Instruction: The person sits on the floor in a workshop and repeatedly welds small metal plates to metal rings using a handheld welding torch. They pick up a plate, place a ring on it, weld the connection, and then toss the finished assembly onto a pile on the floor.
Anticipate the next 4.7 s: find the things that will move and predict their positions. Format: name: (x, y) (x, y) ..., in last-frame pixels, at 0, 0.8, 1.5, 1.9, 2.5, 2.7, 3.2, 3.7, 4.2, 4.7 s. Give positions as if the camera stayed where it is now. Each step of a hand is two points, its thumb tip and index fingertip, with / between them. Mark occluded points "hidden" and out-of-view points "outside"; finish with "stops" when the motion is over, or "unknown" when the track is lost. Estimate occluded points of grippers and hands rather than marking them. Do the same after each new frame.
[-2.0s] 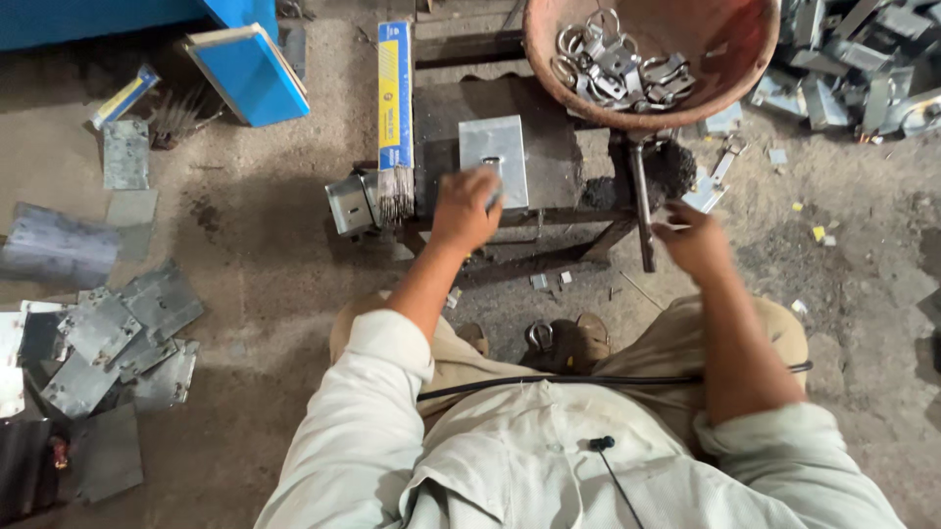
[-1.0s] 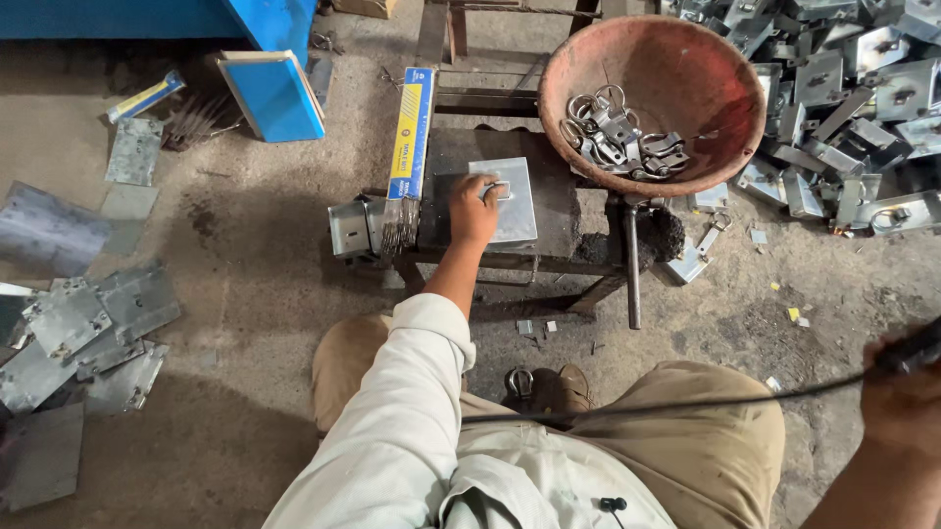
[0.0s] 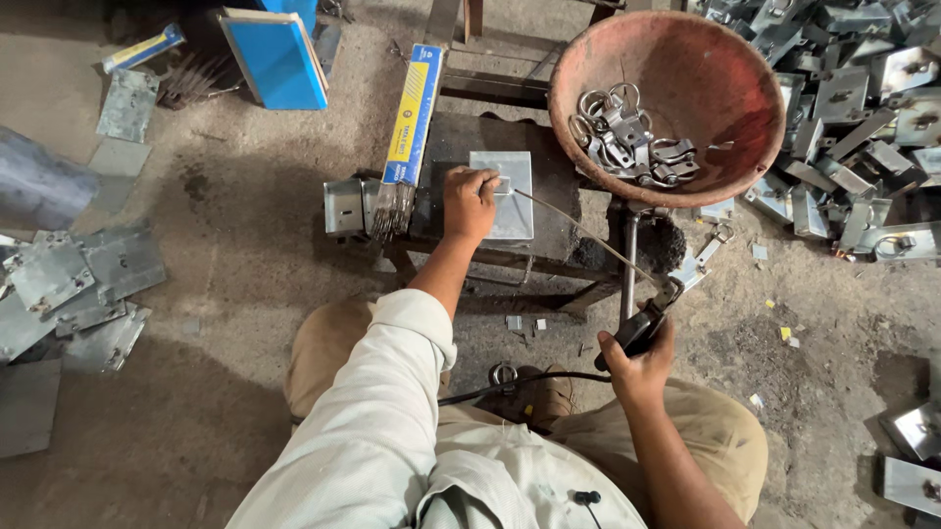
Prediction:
welding electrode holder with rod: (641, 323) (633, 325) (631, 326) (630, 323) (626, 324) (632, 324) (631, 320) (633, 316) (653, 314) (664, 316)
left hand: (495, 181)/(495, 176) (497, 180)/(496, 175) (497, 181)/(495, 176) (486, 185)/(496, 178) (490, 182)/(493, 178) (490, 181)/(493, 178) (493, 181)/(493, 175) (492, 182)/(494, 176) (492, 176)/(491, 170) (533, 236)/(466, 199)
right hand: (604, 336)/(641, 311) (595, 334)/(631, 315) (593, 335)/(629, 319) (591, 336)/(628, 310) (591, 335)/(625, 309) (596, 330)/(631, 308) (600, 326)/(630, 302) (602, 326)/(629, 300) (621, 319)/(652, 295) (643, 323)/(667, 296)

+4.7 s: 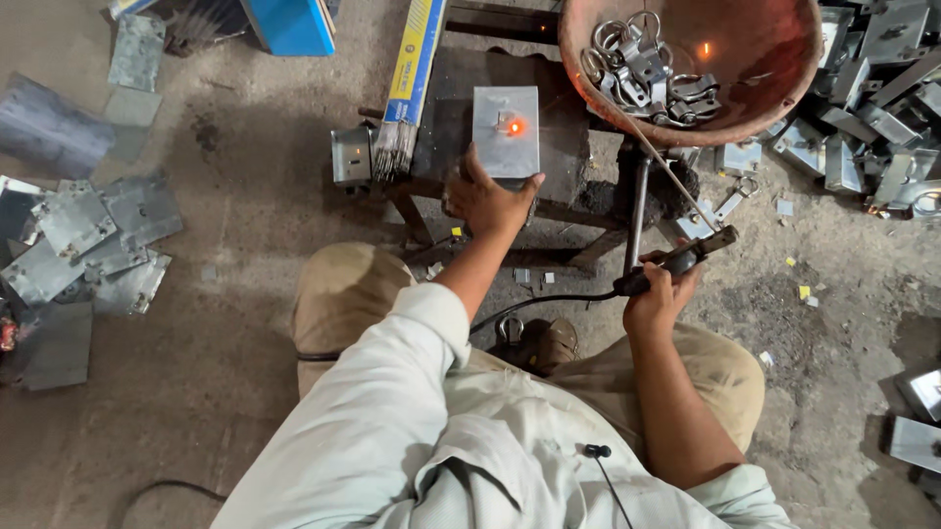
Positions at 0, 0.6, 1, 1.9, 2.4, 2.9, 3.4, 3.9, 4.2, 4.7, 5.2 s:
metal tray plate with ring attached: (506, 132) (487, 125) (486, 131) (533, 149) (529, 142) (522, 145) (519, 143) (502, 151) stops
welding electrode holder with rod: (676, 262) (698, 283) (700, 277) (675, 270) (677, 260) (674, 260) (674, 256) (598, 285) (493, 315) (507, 289) (505, 286)
left hand: (541, 180)/(470, 143) (437, 153)/(465, 150) (434, 176)/(502, 171) (470, 186)/(475, 121) (474, 188)/(473, 120) (473, 188)/(469, 119) (471, 182)/(468, 112) (507, 245)/(500, 221) (535, 291)/(539, 278) (516, 321)/(522, 304) (509, 323)/(522, 297)
right hand: (653, 269)/(680, 241) (669, 289)/(706, 257) (675, 285)/(711, 259) (650, 271)/(682, 253) (651, 265)/(671, 258) (645, 269)/(666, 256) (643, 268)/(668, 245) (574, 297)/(610, 266) (460, 338)/(461, 291) (462, 314)/(462, 266) (463, 314)/(463, 264)

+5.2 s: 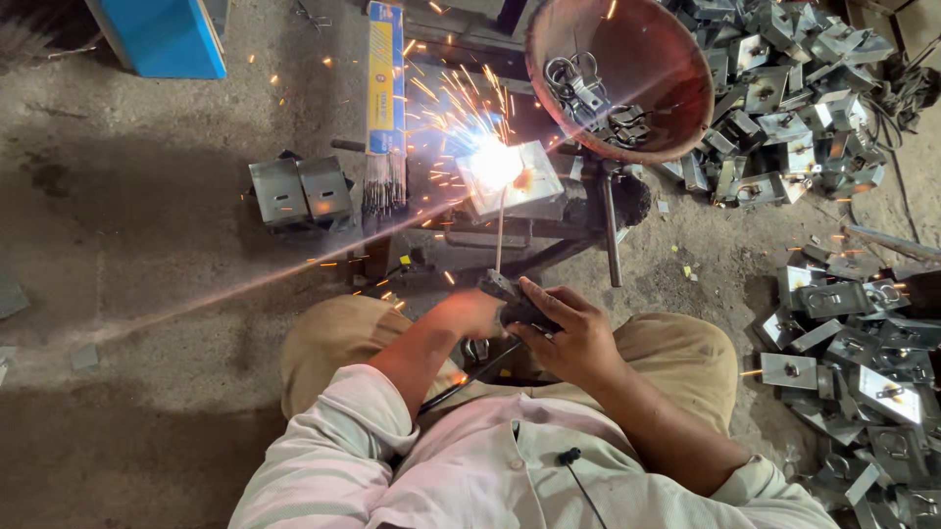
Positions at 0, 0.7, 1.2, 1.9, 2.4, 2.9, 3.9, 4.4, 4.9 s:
metal tray plate with ring attached: (510, 178) (510, 178) (510, 178) (498, 173) (519, 176) (838, 247) hidden hidden hidden
welding electrode holder with rod: (518, 303) (524, 298) (528, 294) (745, 314) (698, 392) (678, 382) hidden hidden hidden
left hand: (503, 341)/(506, 315) (494, 336)/(500, 310) (490, 335)/(494, 312) (471, 219)/(447, 152) (481, 212)/(482, 143) (776, 255)/(813, 202) (349, 318)/(346, 299) (330, 305)/(312, 298) (348, 270)/(342, 258)
right hand: (514, 330)/(520, 280) (520, 321)/(529, 271) (526, 317)/(537, 267) (779, 299)/(741, 297) (700, 389)/(680, 377) (683, 386)/(682, 408) (657, 277)/(651, 292) (444, 239)/(453, 197) (441, 265)/(451, 214)

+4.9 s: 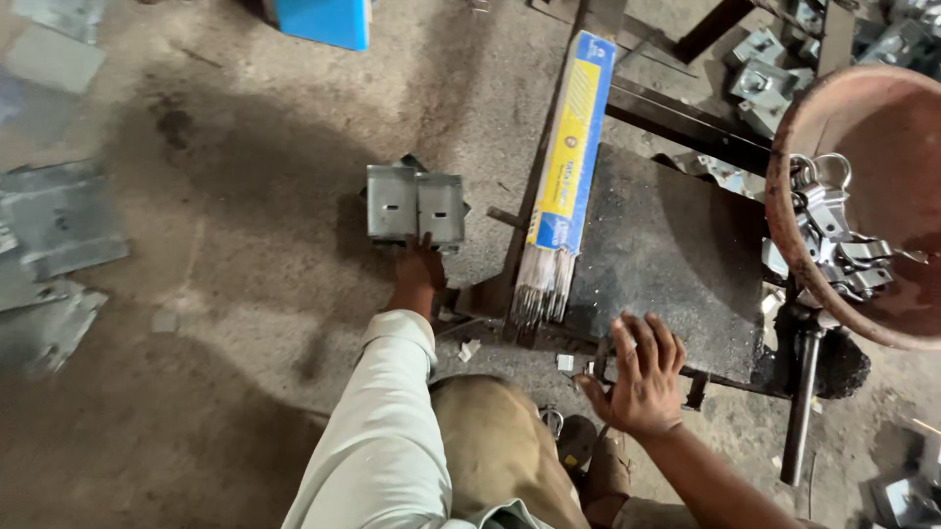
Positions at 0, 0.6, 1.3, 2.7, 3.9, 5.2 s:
slotted metal tray plate: (440, 207) (441, 281) (690, 377) (779, 425) (680, 369) (661, 333)
metal ring with clip: hidden hidden hidden (841, 277) (685, 337) (664, 299)
metal-handled hammer: (803, 394) (803, 394) (803, 394) (803, 394) (831, 402) outside
left hand: (438, 280)/(434, 261) (416, 287)/(415, 277) (603, 413)/(640, 403) (851, 305)/(818, 276) (709, 314)/(699, 302) (682, 287)/(663, 268)
right hand: (579, 375)/(616, 322) (561, 381)/(603, 325) (777, 407)/(791, 381) (750, 401)/(761, 369) (753, 393)/(774, 373) (769, 481)/(761, 465)

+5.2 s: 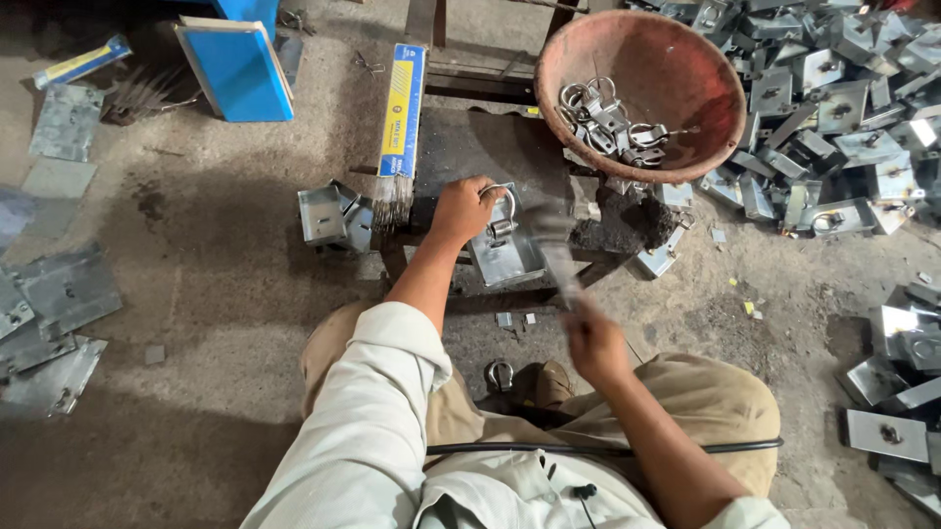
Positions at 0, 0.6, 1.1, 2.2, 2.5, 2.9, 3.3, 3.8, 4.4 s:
welding electrode holder with rod: hidden hidden hidden (807, 407) (857, 349) (642, 298) (624, 295) (621, 289) (620, 284)
slotted metal tray plate: (504, 238) (501, 236) (501, 202) (493, 196) (492, 195) (489, 194) stops
metal-handled hammer: (560, 264) (622, 244) stops
left hand: (504, 198)/(492, 192) (484, 208)/(474, 196) (500, 258)/(503, 241) (485, 180)/(485, 172) stops
right hand: (595, 312)/(592, 305) (634, 289)/(650, 271) (633, 289)/(644, 267) (805, 393)/(790, 389) (882, 319)/(879, 309) (611, 292)/(646, 277) (594, 296)/(626, 276) (589, 293)/(619, 272) (588, 291)/(618, 274)

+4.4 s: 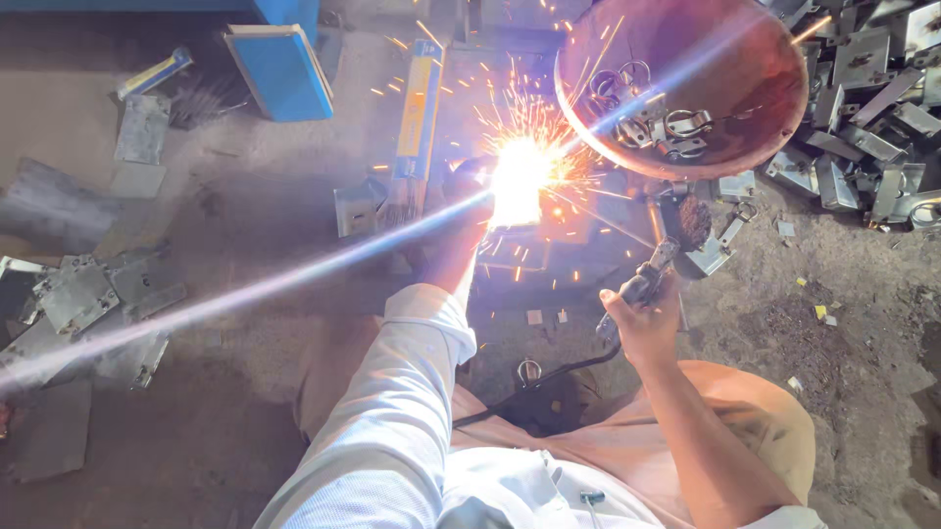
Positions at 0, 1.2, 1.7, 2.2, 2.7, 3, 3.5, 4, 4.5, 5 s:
welding electrode holder with rod: (638, 288) (640, 294) (637, 294) (636, 290) (648, 292) (647, 287) (662, 261) (692, 259) (714, 269) (699, 265)
slotted metal tray plate: (507, 182) (506, 186) (507, 186) (506, 184) (507, 186) (508, 188) (512, 191) (518, 186) (532, 180) (535, 203)
left hand: (500, 176)/(498, 171) (500, 171)/(496, 166) (499, 171)/(498, 169) (500, 172)/(499, 170) (501, 170)/(496, 169) (501, 169)/(495, 166) (549, 228)/(480, 202) (474, 217)/(506, 213) (490, 211)/(514, 201) (485, 246)/(479, 171)
right hand: (605, 294)/(639, 276) (610, 295)/(641, 275) (606, 293)/(638, 275) (605, 291)/(636, 271) (624, 282)/(656, 268) (622, 280)/(654, 265) (630, 255)/(664, 240) (671, 252)/(702, 236) (705, 249)/(731, 241) (672, 270)/(694, 248)

